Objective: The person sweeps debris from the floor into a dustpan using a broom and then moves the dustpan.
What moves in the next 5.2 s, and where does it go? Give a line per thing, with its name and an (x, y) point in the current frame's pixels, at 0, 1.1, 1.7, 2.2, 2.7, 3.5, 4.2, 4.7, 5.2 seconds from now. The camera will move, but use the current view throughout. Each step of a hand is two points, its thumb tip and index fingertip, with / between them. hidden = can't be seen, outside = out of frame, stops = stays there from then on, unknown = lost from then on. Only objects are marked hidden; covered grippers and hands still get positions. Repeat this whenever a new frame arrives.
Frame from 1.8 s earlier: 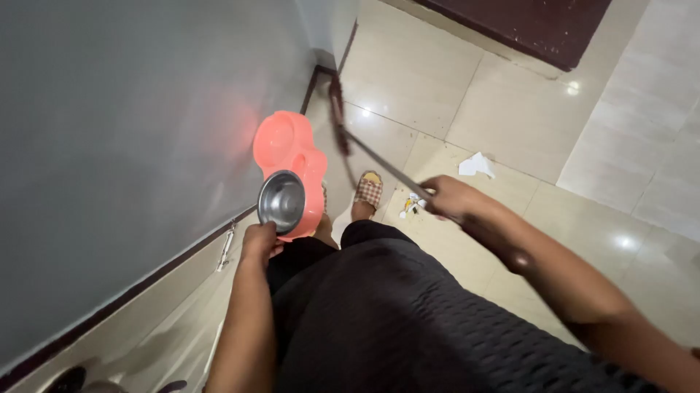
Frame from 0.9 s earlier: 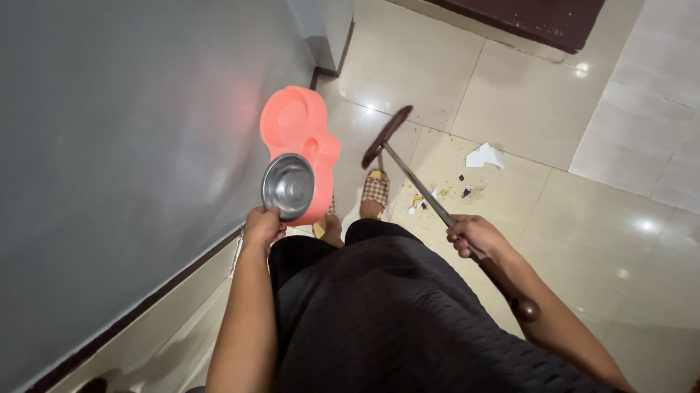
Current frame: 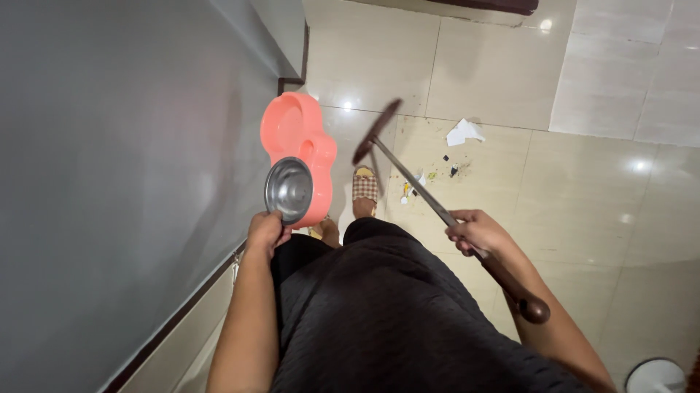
pink pet feeder with steel bowl: (299, 159) (273, 157) (266, 175) (259, 191) (256, 208) (256, 220) (257, 217) (269, 221) (293, 233)
brown broom with metal handle: (418, 188) (362, 190) (405, 205) (339, 194) (333, 253) (328, 269) (365, 271) (337, 287) (412, 276)
left hand: (279, 213)/(287, 218) (263, 220)/(270, 220) (257, 240)/(267, 239) (245, 253)/(257, 254) (241, 267)/(250, 266) (241, 277)/(250, 276) (242, 275)/(252, 275) (259, 281)/(269, 280) (293, 298)/(301, 294)
right hand: (449, 230)/(441, 220) (401, 222)/(389, 208) (431, 242)/(424, 227) (346, 216)/(345, 198) (352, 282)/(351, 282) (355, 305)/(354, 296) (385, 306)/(384, 300) (358, 308)/(356, 300) (446, 317)/(436, 296)

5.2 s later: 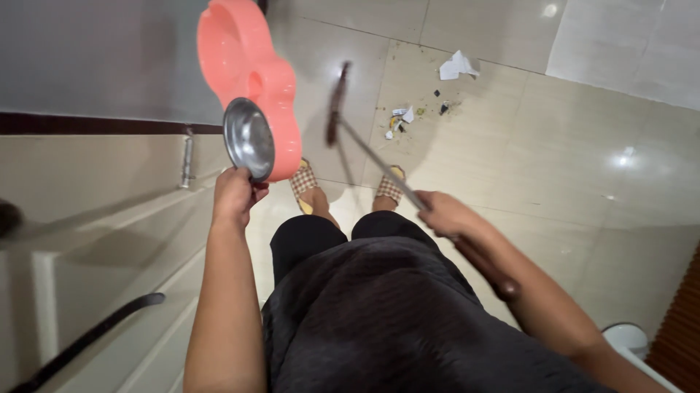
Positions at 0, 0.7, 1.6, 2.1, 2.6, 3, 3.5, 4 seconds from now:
pink pet feeder with steel bowl: (253, 92) (294, 110) outside outside outside outside outside outside
brown broom with metal handle: (387, 170) (444, 171) outside outside outside outside outside outside
left hand: (248, 172)/(258, 172) (284, 184)/(293, 182) outside outside outside outside outside outside
right hand: (421, 214)/(412, 197) (485, 213)/(477, 194) (432, 3)/(428, 11) outside outside outside outside outside

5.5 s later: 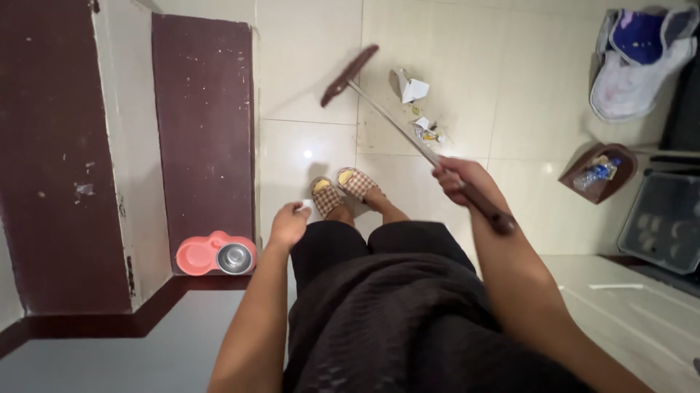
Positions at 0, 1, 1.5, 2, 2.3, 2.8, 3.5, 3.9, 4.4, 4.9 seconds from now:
brown broom with metal handle: (402, 130) (359, 185) (353, 197) (374, 203) (429, 221) (544, 212) (502, 210) (550, 176) (497, 195) (557, 187)
pile of paper scraps and crumbs: (418, 107) (418, 107) (418, 107) (418, 107) (418, 107) (418, 107) (461, 117) (470, 116) (450, 113) (425, 110)
left hand: (308, 208)/(300, 203) (289, 198)/(284, 192) (284, 210)/(280, 206) (311, 207)/(306, 202) (350, 202)/(344, 198) (411, 210)/(400, 202) (422, 204)/(410, 196) (403, 207)/(394, 200) (425, 197)/(413, 189) (423, 203)/(412, 195)
right hand: (442, 160)/(442, 171) (394, 209)/(383, 204) (389, 237)/(376, 219) (409, 232)/(406, 234) (461, 269)/(449, 251) (545, 245)/(544, 245) (514, 261)/(514, 250) (546, 211)/(549, 213) (517, 244)/(508, 233) (548, 221)/(552, 221)

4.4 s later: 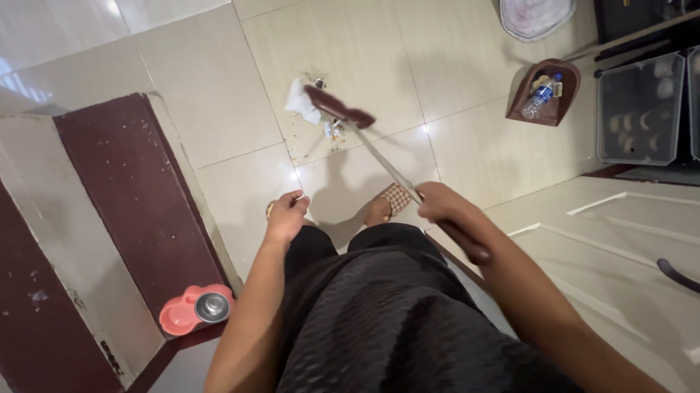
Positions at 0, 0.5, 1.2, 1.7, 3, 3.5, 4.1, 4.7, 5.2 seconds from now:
brown broom with metal handle: (389, 168) (456, 136) (454, 182) (412, 188) (383, 173) (419, 190) (390, 183) (361, 189) (392, 213)
left hand: (306, 199)/(300, 193) (307, 205)/(302, 199) (314, 196)/(310, 191) (307, 197)/(303, 193) (315, 202)/(310, 196) (293, 207)/(290, 202) (292, 210)/(288, 204) (293, 216)/(291, 211) (287, 212)/(285, 207)
right hand: (423, 209)/(416, 200) (460, 172)/(466, 171) (470, 217)/(469, 218) (401, 227)/(402, 230) (392, 201)/(398, 200) (413, 210)/(415, 212) (414, 206)/(425, 210) (370, 215)/(374, 209) (407, 253)/(405, 248)

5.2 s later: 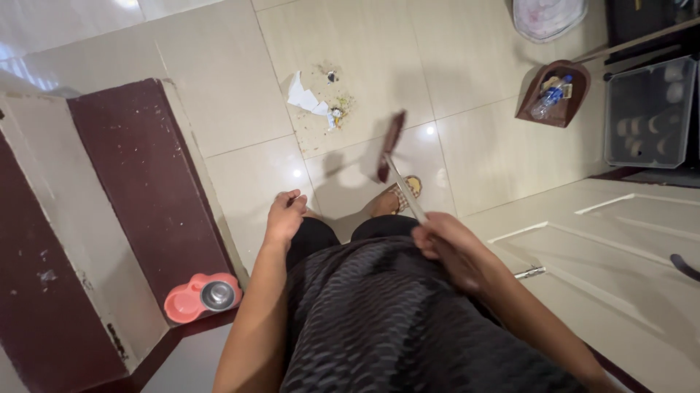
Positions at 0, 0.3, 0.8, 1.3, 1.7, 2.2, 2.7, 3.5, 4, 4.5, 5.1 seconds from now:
brown broom with metal handle: (410, 199) (369, 188) (438, 173) (385, 159) (421, 149) (401, 159) (481, 139) (553, 15) outside outside (570, 20)
left hand: (303, 197)/(299, 193) (306, 205)/(304, 200) (299, 199)/(298, 195) (309, 187)/(304, 180) (303, 186)/(299, 181) (308, 187)/(303, 182) (375, 159)/(366, 153) (441, 59)/(432, 57) outside (469, 51)/(457, 62) (600, 81)/(585, 92)
right hand: (425, 237)/(422, 234) (370, 212)/(370, 211) (463, 209)/(460, 216) (396, 194)/(390, 190) (451, 189)/(438, 181) (406, 193)/(403, 189) (524, 181)/(498, 170) (594, 49)/(575, 50) outside outside outside

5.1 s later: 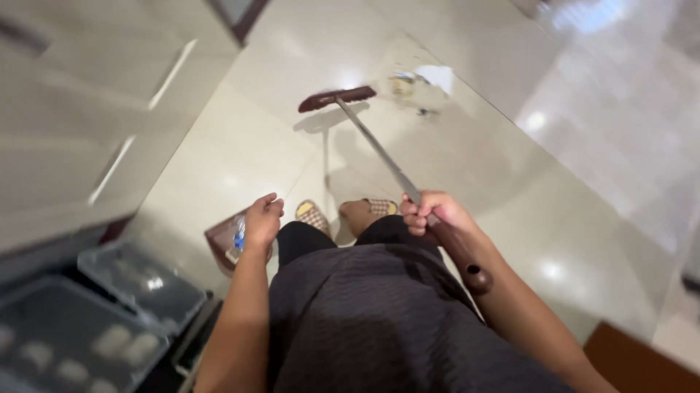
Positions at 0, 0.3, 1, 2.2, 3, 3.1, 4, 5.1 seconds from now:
brown broom with metal handle: (387, 160) (323, 183) (253, 234) (286, 150) (285, 164) (310, 166) (304, 186) (400, 201)
brown long-handled dustpan: (230, 242) (230, 242) (230, 242) (258, 226) (243, 220) (244, 220) (247, 213) (250, 142)
left hand: (280, 201)/(275, 196) (265, 250)/(263, 245) (243, 325)/(236, 354) (221, 313)/(221, 317) (201, 289)/(203, 286) (202, 285)/(204, 282) (214, 258)/(210, 260) (233, 220)/(235, 223)
right hand: (424, 210)/(409, 198) (365, 207)/(353, 203) (283, 243)/(280, 236) (331, 153)/(335, 160) (321, 172)/(327, 178) (350, 175)/(354, 179) (347, 207)/(346, 201) (426, 230)/(423, 221)

